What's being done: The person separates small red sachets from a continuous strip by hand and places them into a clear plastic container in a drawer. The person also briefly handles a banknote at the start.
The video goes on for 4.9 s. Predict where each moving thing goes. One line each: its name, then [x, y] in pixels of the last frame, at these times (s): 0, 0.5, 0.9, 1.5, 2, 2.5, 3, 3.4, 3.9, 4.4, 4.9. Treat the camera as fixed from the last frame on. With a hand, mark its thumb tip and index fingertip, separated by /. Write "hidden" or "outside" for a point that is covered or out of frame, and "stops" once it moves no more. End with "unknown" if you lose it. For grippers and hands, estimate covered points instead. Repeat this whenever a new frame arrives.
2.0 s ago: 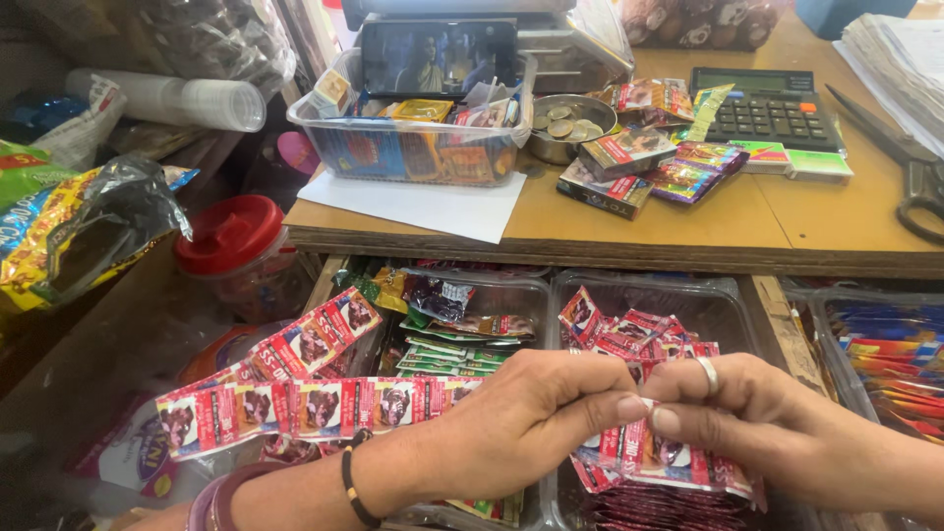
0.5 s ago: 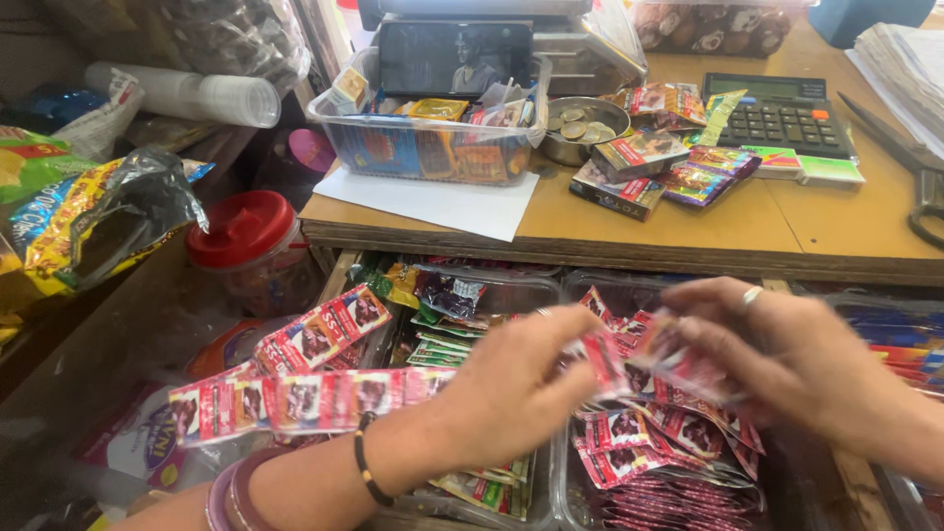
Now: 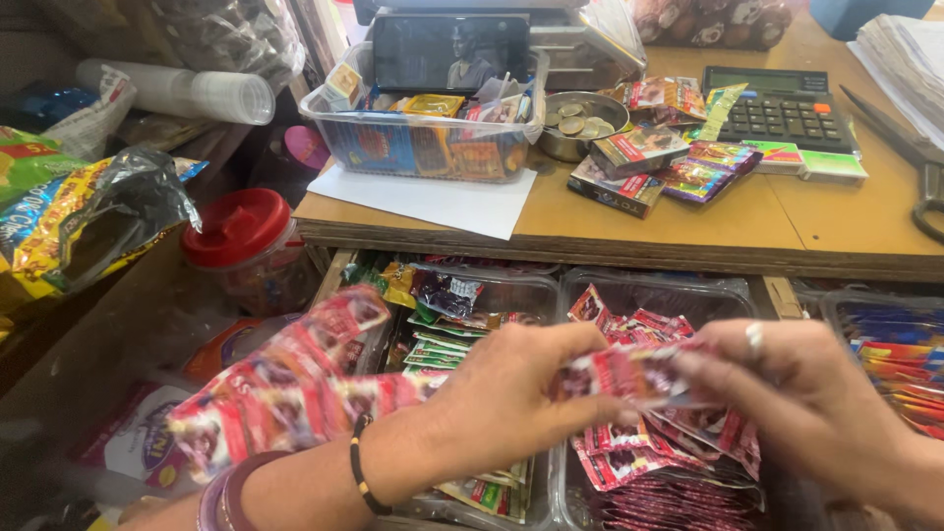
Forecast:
strip of red sachets: [376, 398] [376, 411] [401, 395] [395, 400] [413, 393] [590, 359] [452, 371] [454, 363] [459, 367] [454, 363] [441, 345]
left hand: [639, 422]/[610, 377] [626, 436]/[589, 396] [639, 449]/[632, 433] [630, 380]/[598, 385] [630, 400]/[635, 349] [618, 380]/[575, 376] [630, 447]/[626, 420] [644, 441]/[617, 427] [647, 462]/[609, 448] [649, 418]/[632, 419] [594, 405]/[552, 388]
right hand: [695, 372]/[679, 373] [687, 371]/[677, 306] [671, 450]/[676, 452] [695, 364]/[684, 368] [658, 419]/[668, 426] [740, 302]/[711, 323] [645, 460]/[633, 413] [661, 426]/[662, 440] [658, 442]/[643, 464] [677, 406]/[645, 427] [697, 332]/[691, 348]

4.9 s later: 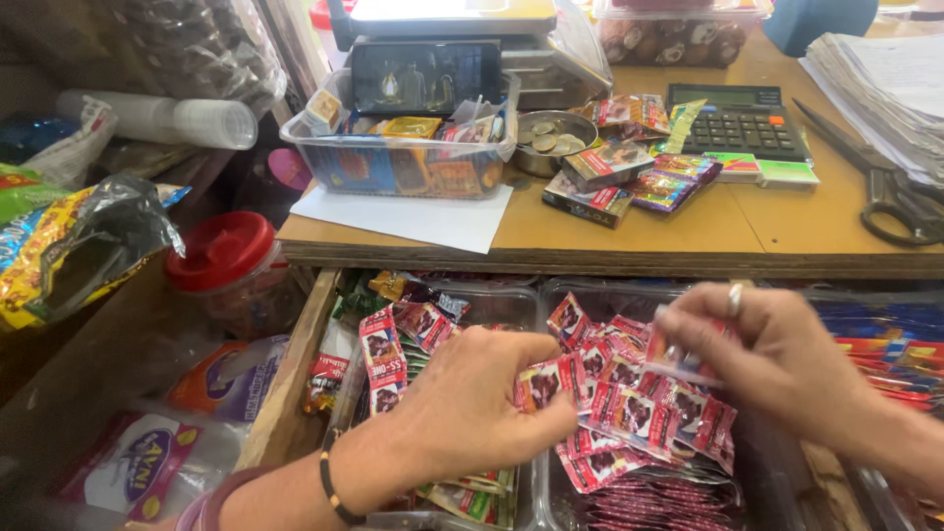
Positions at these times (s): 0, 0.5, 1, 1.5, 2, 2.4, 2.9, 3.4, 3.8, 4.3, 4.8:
strip of red sachets: [420, 354] [420, 360] [536, 371] [438, 360] [565, 410] [555, 391] [553, 386] [511, 358] [574, 366] [551, 359] [588, 401]
left hand: [566, 401]/[527, 388] [583, 429]/[590, 350] [574, 398]/[531, 380] [611, 440]/[570, 419] [615, 409]/[596, 409] [605, 390]/[574, 392] [599, 383]/[559, 388] [567, 345]/[560, 348] [568, 363]/[568, 340] [582, 419]/[551, 364] [597, 414]/[601, 393]
right hand: [661, 329]/[658, 344] [635, 378]/[634, 382] [662, 325]/[674, 275] [625, 426]/[606, 403] [648, 400]/[622, 403] [637, 381]/[629, 387] [638, 375]/[624, 384] [669, 341]/[658, 357] [640, 359]/[629, 303] [710, 293]/[691, 302] [663, 408]/[638, 363]

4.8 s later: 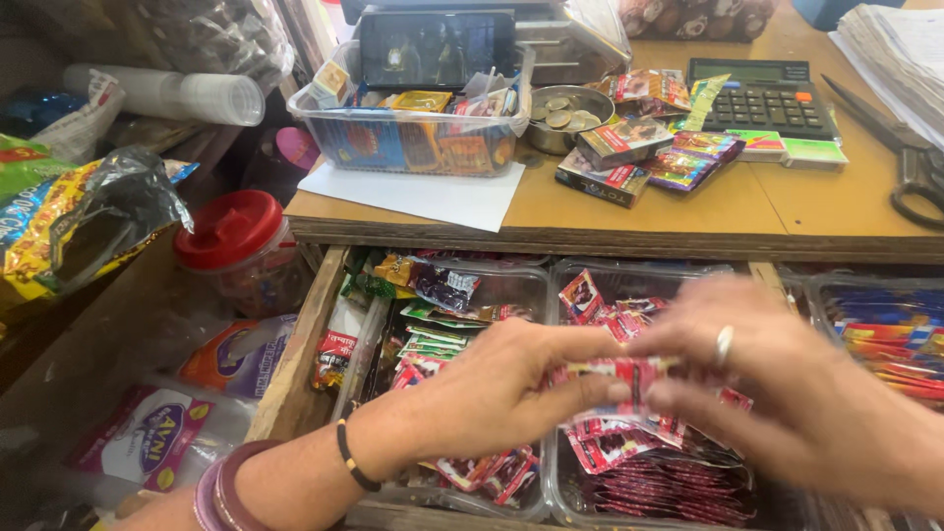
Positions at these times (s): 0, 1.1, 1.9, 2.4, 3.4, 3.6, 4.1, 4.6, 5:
strip of red sachets: [597, 383] [598, 404] [594, 406] [581, 381] [595, 339] [580, 369] [614, 419] [564, 344] [606, 365]
left hand: [607, 396]/[611, 375] [634, 385]/[620, 386] [623, 419]/[622, 399] [626, 395]/[600, 390] [603, 398]/[583, 357] [593, 366]/[581, 371] [621, 414]/[615, 403] [559, 320]/[550, 326] [602, 390]/[605, 329]
right hand: [675, 392]/[650, 346] [665, 382]/[655, 391] [671, 419]/[641, 419] [673, 395]/[668, 407] [723, 284]/[713, 291] [699, 303]/[687, 282] [654, 407]/[654, 411] [687, 301]/[666, 299] [656, 382]/[649, 379]

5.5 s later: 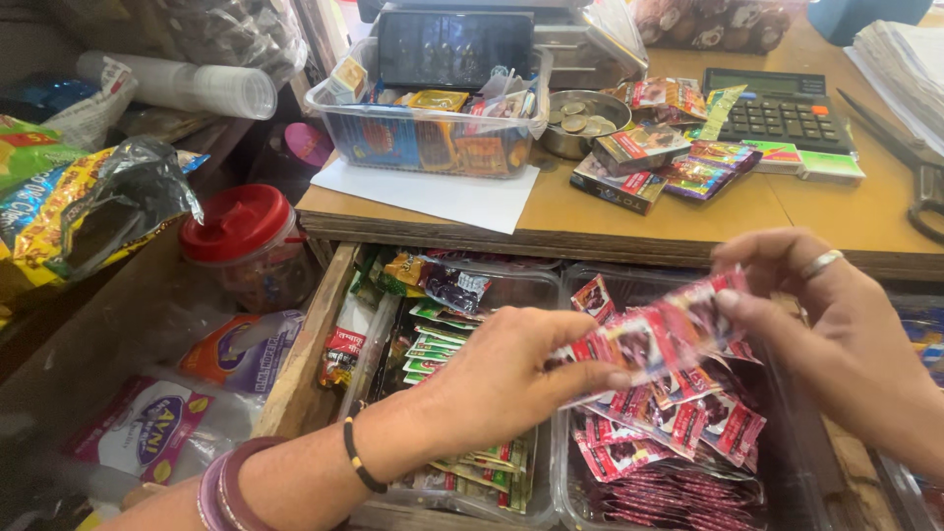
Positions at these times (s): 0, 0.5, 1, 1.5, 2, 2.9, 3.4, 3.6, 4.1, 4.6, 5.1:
strip of red sachets: [627, 342] [640, 432] [595, 387] [631, 371] [645, 369] [649, 389] [656, 384] [647, 374] [565, 297] [625, 365] [645, 329]
left hand: [628, 382]/[606, 367] [642, 441]/[637, 437] [603, 333]/[590, 345] [630, 404]/[620, 341] [632, 396]/[599, 375] [640, 383]/[637, 372] [639, 372]/[635, 369] [650, 351]/[645, 345] [557, 273]/[567, 289] [640, 390]/[630, 326] [622, 362]/[587, 352]
right hand: [726, 297]/[723, 268] [676, 430]/[659, 435] [707, 314]/[698, 271] [687, 363]/[673, 373] [712, 341]/[699, 284] [679, 404]/[653, 376] [680, 381]/[655, 393] [682, 368]/[678, 382] [692, 311]/[671, 315] [672, 378]/[654, 380] [721, 305]/[715, 277]

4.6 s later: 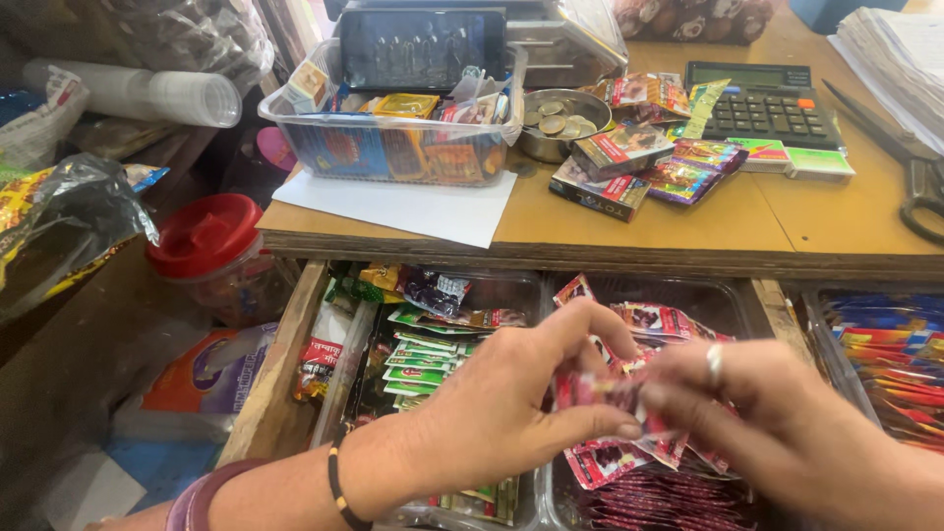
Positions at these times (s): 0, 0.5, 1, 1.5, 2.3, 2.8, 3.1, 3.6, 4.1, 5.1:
strip of red sachets: [612, 392] [632, 355] [628, 401] [626, 400] [622, 398] [642, 396] [646, 399] [556, 318] [615, 397] [734, 338]
left hand: [627, 430]/[614, 356] [608, 395]/[571, 380] [586, 427]/[565, 405] [565, 407]/[549, 397] [637, 400]/[623, 397] [640, 447]/[631, 412] [648, 448]/[641, 421] [588, 340]/[589, 330] [622, 407]/[620, 319] [646, 412]/[616, 369]
right hand: [662, 402]/[644, 402] [712, 327]/[704, 294] [669, 417]/[652, 411] [669, 417]/[654, 426] [663, 372]/[635, 391] [669, 424]/[654, 414] [672, 442]/[666, 432] [670, 378]/[666, 355] [671, 407]/[659, 388] [746, 328]/[681, 309]

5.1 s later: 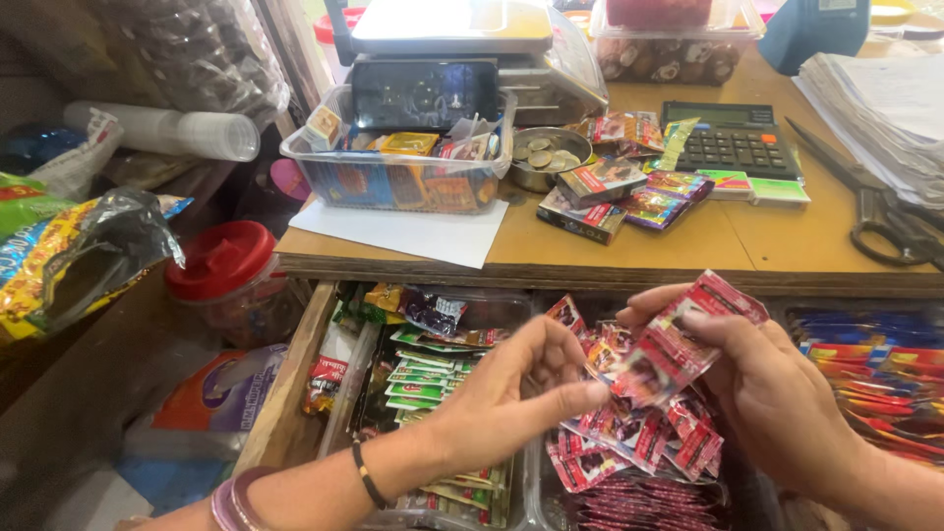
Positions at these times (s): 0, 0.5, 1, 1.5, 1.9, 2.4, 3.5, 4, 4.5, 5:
bunch of separated red sachets: [634, 420] [634, 420] [643, 468] [654, 464] [664, 439] [649, 444] [610, 426] [614, 477] [575, 493] [501, 379]
wooden drawer with sachet trays: [534, 422] [538, 448] [532, 465] stops
left hand: [605, 400]/[585, 368] outside/[606, 518] [601, 480]/[573, 475] [623, 509]/[643, 482] [606, 515]/[626, 480] [610, 517]/[627, 492] [593, 385]/[605, 351] [613, 435]/[620, 410] [564, 412]/[589, 375] [484, 342]/[510, 318]
right hand: [695, 330]/[642, 315] [664, 399]/[676, 382] [685, 489]/[645, 406] [670, 462]/[651, 415] [704, 379]/[688, 359] [644, 457]/[631, 380] [648, 364]/[622, 367] [624, 392]/[589, 380] [628, 445]/[606, 386] [658, 458]/[645, 394]

